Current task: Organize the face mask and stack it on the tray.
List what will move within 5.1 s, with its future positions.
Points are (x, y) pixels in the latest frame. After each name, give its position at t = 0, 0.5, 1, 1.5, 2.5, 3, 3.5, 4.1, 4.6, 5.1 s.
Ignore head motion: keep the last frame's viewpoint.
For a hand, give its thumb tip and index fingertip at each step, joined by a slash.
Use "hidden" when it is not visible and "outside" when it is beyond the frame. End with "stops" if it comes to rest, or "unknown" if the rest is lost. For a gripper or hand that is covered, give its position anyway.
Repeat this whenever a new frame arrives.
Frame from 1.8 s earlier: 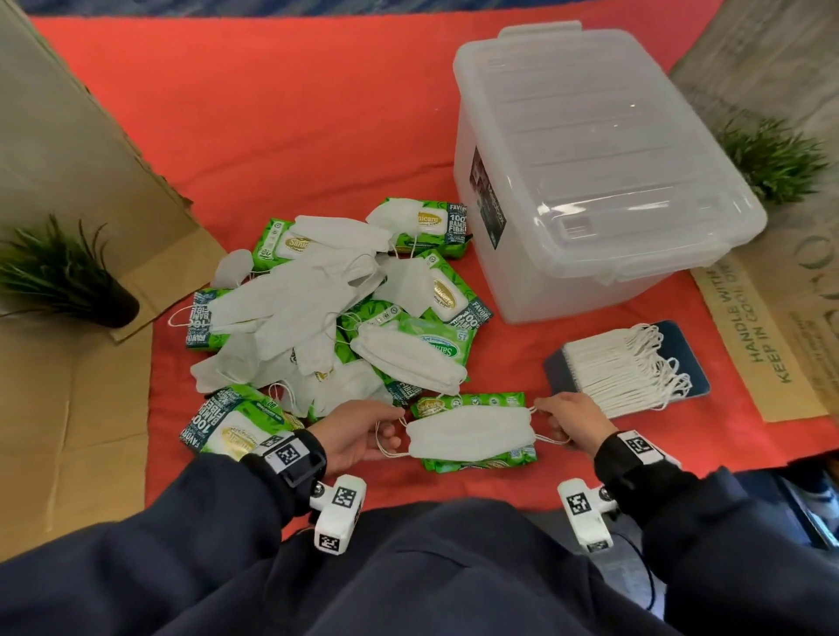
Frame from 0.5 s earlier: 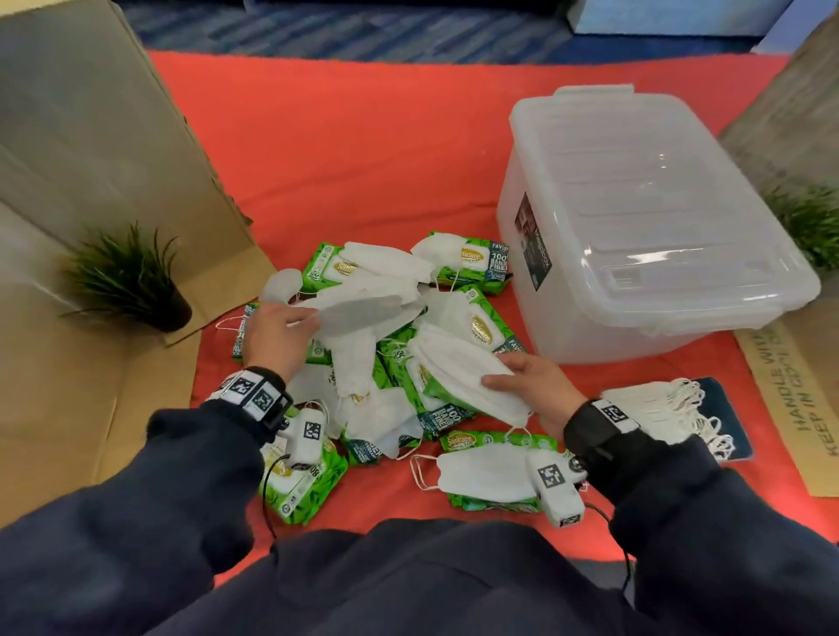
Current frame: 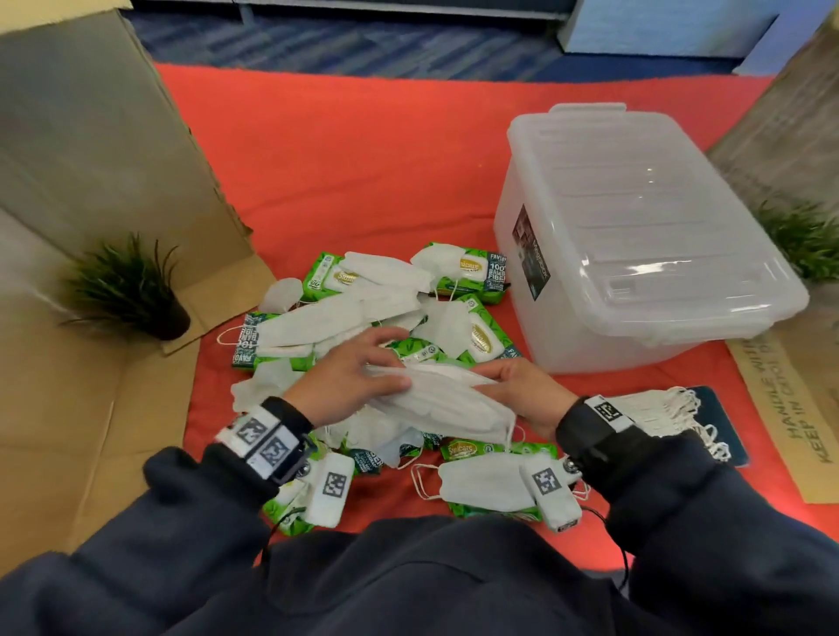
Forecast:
stack of white face masks: (488, 481) (488, 481) (488, 481) (488, 481) (488, 481) (480, 481) (490, 470) (496, 407) (496, 468) (500, 469)
white face mask: (452, 409) (413, 403) (387, 397) (401, 409) (509, 464) hidden hidden hidden hidden hidden
white face mask: (422, 383) (408, 396) (382, 390) (397, 401) (511, 460) hidden hidden hidden hidden hidden
left hand: (408, 382)/(405, 385) (375, 386)/(370, 372) (354, 386)/(337, 373) (370, 394)/(344, 398) (400, 463)/(393, 466) (424, 461)/(438, 451) (429, 459)/(423, 473) (418, 437)/(380, 426) (422, 436)/(406, 434) (417, 445)/(413, 456)
right hand: (465, 397)/(453, 388) (478, 380)/(489, 398) (473, 381)/(498, 390) (474, 398)/(475, 405) (608, 423)/(637, 421) (582, 464)/(572, 437) (587, 451)/(598, 463) (635, 338)/(656, 357) (581, 450)/(605, 459) (567, 448)/(570, 453)

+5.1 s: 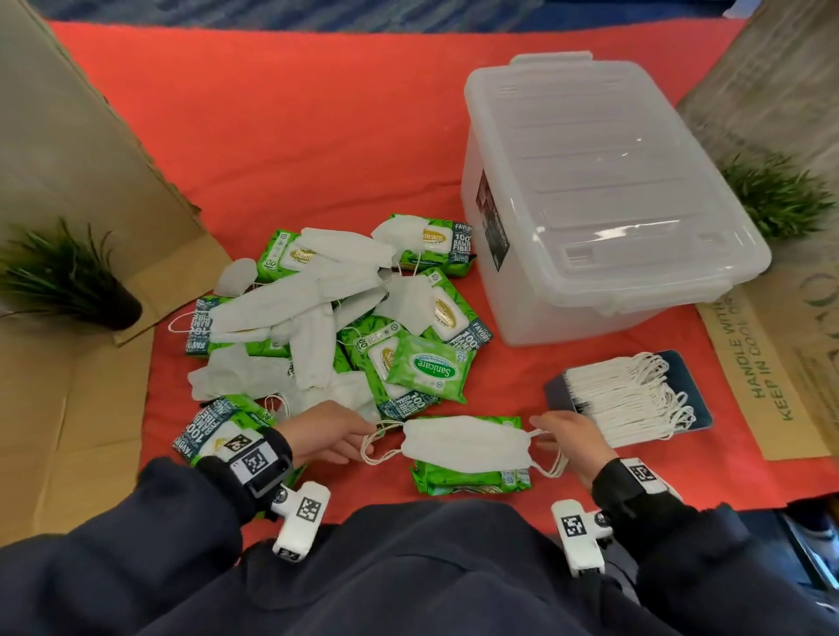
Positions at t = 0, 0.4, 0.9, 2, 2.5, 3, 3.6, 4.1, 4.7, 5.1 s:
white face mask: (264, 303) (264, 303) (266, 304) (384, 376) (385, 400) (404, 408) (471, 408) (465, 413) hidden hidden
white face mask: (346, 278) (346, 278) (334, 276) (395, 381) (392, 405) (409, 413) (472, 411) (466, 416) hidden hidden
left hand: (376, 426)/(375, 437) (271, 310)/(277, 309) (246, 315)/(245, 305) (362, 368)/(356, 362) (360, 400)/(356, 391) (381, 415)/(364, 408) (414, 442)/(393, 426) (372, 385)/(362, 388) (388, 431)/(396, 403) (393, 431)/(397, 420)
right hand: (531, 421)/(535, 424) (439, 334)/(437, 327) (345, 265)/(339, 252) (404, 348)/(412, 366) (442, 428)/(470, 420) (494, 377)/(490, 393) (571, 343)/(592, 361) (561, 405)/(566, 404) (547, 435)/(529, 419) (537, 449)/(552, 457)

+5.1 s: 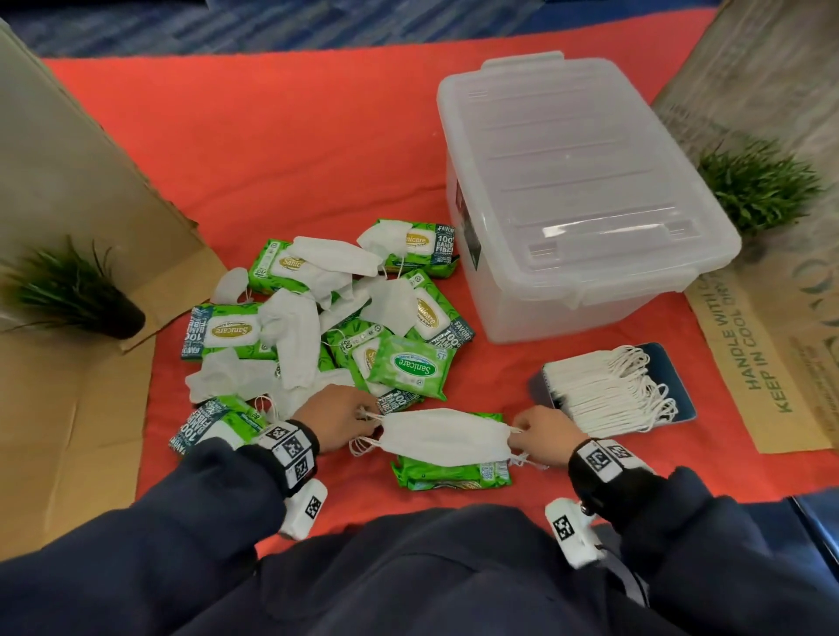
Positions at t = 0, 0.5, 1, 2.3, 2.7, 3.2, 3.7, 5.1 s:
stack of white face masks: (444, 437) (431, 385) (459, 398) (418, 381) (428, 446) (430, 426) (440, 448) (436, 442)
left hand: (373, 427)/(378, 417) (289, 389)/(286, 396) (396, 425)/(392, 380) (314, 355)/(308, 354) (329, 423)/(327, 441) (343, 414)/(317, 419) (360, 422)/(342, 426) (305, 342)/(280, 311)
right hand: (514, 442)/(527, 450) (581, 352)/(610, 364) (522, 330)/(553, 338) (538, 353)/(556, 364) (509, 439)/(526, 432) (529, 401)/(550, 414) (503, 400)/(513, 417) (354, 261)/(351, 248)

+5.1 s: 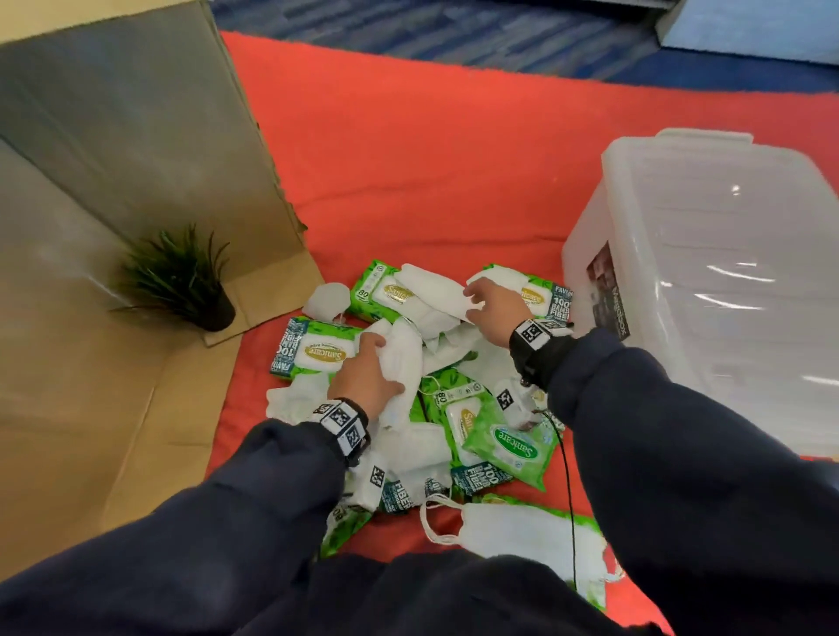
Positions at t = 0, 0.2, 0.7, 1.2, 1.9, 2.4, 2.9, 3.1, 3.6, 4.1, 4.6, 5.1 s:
stack of white face masks: (527, 539) (527, 539) (527, 539) (527, 539) (527, 539) (527, 539) (527, 539) (527, 539) (527, 539) (527, 539) (527, 530) (550, 529)
white face mask: (400, 367) (367, 334) (332, 301) (413, 331) (519, 545) outside outside (624, 629) outside (616, 612) hidden hidden
white face mask: (438, 291) (434, 287) (446, 291) (485, 372) (515, 438) (455, 536) (501, 536) (554, 534) (583, 527) hidden hidden hidden
left hand: (402, 388)/(382, 347) (366, 348)/(360, 334) (337, 335)/(336, 318) (378, 321)/(381, 315) (471, 452)/(466, 424) (439, 509)/(442, 497) (455, 512)/(444, 510) (470, 547)/(455, 517) (436, 385)/(436, 416) (451, 502)/(450, 500) (466, 514)/(481, 484) (458, 497)/(449, 498)
right hand: (471, 312)/(468, 296) (458, 320)/(461, 288) (472, 322)/(468, 314) (515, 398)/(516, 383) (519, 452)/(526, 409) (576, 414)/(584, 450) (617, 467)/(637, 486) (689, 475)/(705, 497) (661, 553)/(689, 560) (631, 535)/(629, 524) (608, 544)/(600, 504) (653, 543)/(660, 556)

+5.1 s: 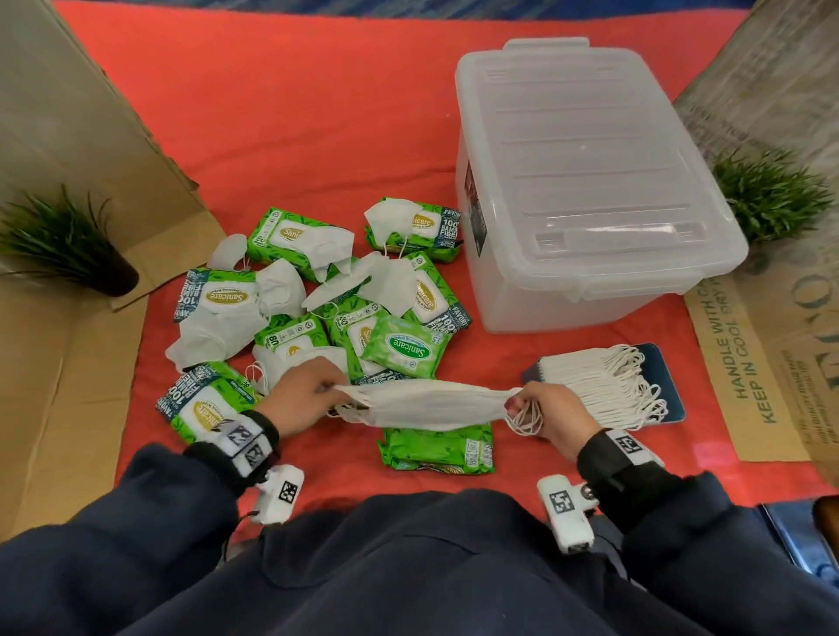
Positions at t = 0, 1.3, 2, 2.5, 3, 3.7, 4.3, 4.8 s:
stack of white face masks: (433, 405) (426, 426) (409, 425) stops
white face mask: (215, 334) (215, 334) (215, 334) (237, 328) (222, 255) (293, 251) (262, 269) (320, 298)
white face mask: (340, 285) (340, 285) (340, 285) (335, 273) (380, 261) (357, 264) (350, 267) (330, 291)
left hand: (349, 393)/(346, 398) (339, 389)/(328, 415) (241, 325)/(244, 324) (243, 315)/(245, 306) (193, 213)/(210, 241) (268, 302)/(269, 266) (228, 300)/(253, 255) (300, 305)/(279, 262)
right hand: (521, 402)/(522, 407) (498, 392)/(503, 403) (379, 303)/(377, 306) (335, 275)/(337, 275) (377, 265)/(379, 258) (362, 274)/(360, 258) (367, 272)/(356, 266) (343, 295)/(351, 237)

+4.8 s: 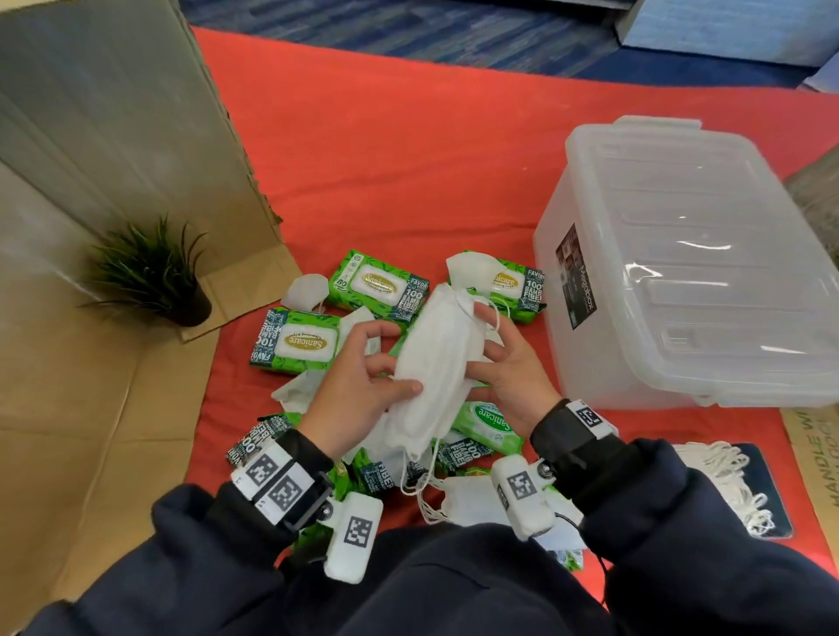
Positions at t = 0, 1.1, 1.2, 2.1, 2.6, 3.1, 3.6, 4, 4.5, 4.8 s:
stack of white face masks: (477, 504) (477, 504) (477, 504) (477, 504) (477, 504) (477, 504) (511, 513) (509, 507) (509, 507) (508, 498)
white face mask: (430, 371) (386, 420) (382, 423) (413, 383) (405, 385) (499, 496) hidden hidden hidden hidden
white face mask: (446, 367) (392, 422) (388, 425) (415, 386) (406, 386) (495, 496) hidden hidden hidden hidden
left hand: (420, 383)/(402, 334) (394, 410)/(401, 386) (393, 413)/(402, 389) (366, 319)/(366, 328) (291, 314)/(282, 337) (381, 449)/(372, 455) (434, 493)/(428, 489) (425, 482)/(421, 477) (499, 516)/(497, 467) (490, 525)/(485, 479)
right hand: (455, 370)/(468, 309) (437, 373)/(432, 345) (438, 367)/(432, 357) (443, 429)/(443, 419) (516, 409)/(508, 419) (614, 498)/(609, 482) (609, 515)/(611, 522) (608, 520)/(605, 513) (539, 519)/(540, 480) (540, 536)/(535, 492)

